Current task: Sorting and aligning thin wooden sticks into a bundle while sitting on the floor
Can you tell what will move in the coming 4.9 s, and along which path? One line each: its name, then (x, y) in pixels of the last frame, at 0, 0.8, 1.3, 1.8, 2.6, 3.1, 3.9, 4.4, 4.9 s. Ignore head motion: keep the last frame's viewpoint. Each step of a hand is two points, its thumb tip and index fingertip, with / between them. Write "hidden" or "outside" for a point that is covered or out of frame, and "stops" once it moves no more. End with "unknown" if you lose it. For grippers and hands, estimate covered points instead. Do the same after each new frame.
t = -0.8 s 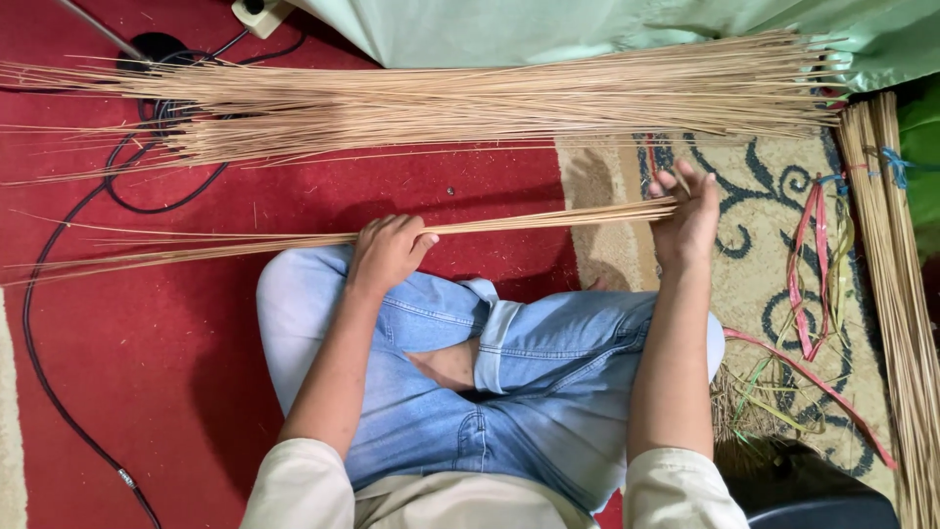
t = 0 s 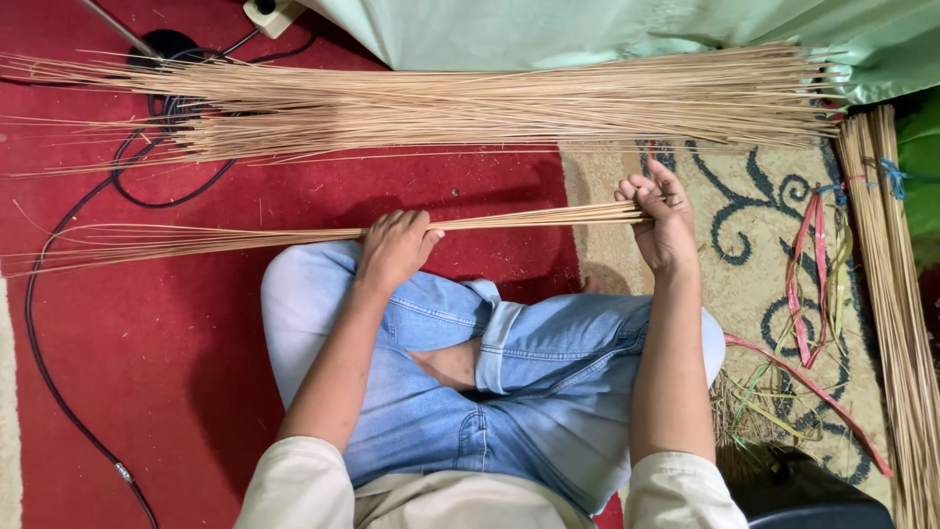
small bundle of thin wooden sticks: (341, 234) (330, 214) (330, 219) (331, 220) (371, 216) stops
single thin wooden stick: hidden hidden hidden hidden hidden hidden (439, 171) (380, 247) (415, 292)
left hand: (442, 234)/(421, 232) (427, 223)/(408, 220) (425, 219)/(400, 220) (429, 224)/(408, 220) (458, 223)/(446, 208) (446, 183)/(433, 147) (426, 176)/(424, 169) (368, 252)/(363, 260) (411, 297)/(399, 307)
right hand: (641, 190)/(651, 164) (584, 208)/(598, 230) (585, 216)/(616, 224) (557, 230)/(591, 237) (560, 224)/(568, 220) (553, 210)/(566, 199) (579, 184)/(587, 179) (593, 239)/(596, 235) (568, 286)/(569, 279)

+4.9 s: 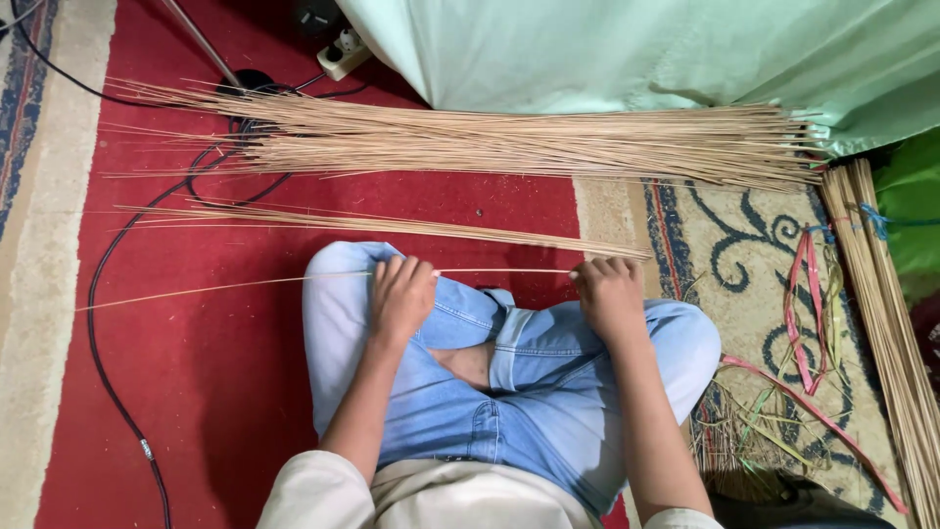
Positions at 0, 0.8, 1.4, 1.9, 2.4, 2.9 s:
single thin wooden stick: (441, 270) (457, 284) (491, 276) (541, 301) (553, 298) (585, 310)
left hand: (439, 268)/(427, 278) (421, 284)/(410, 293) (398, 280)/(386, 288) (423, 297)/(410, 307) (404, 287)/(398, 294) (430, 297)/(415, 310)
right hand: (576, 278)/(577, 273) (550, 290)/(559, 290) (570, 289)/(579, 293) (541, 302)/(556, 305) (551, 296)/(557, 301) (541, 306)/(541, 298)

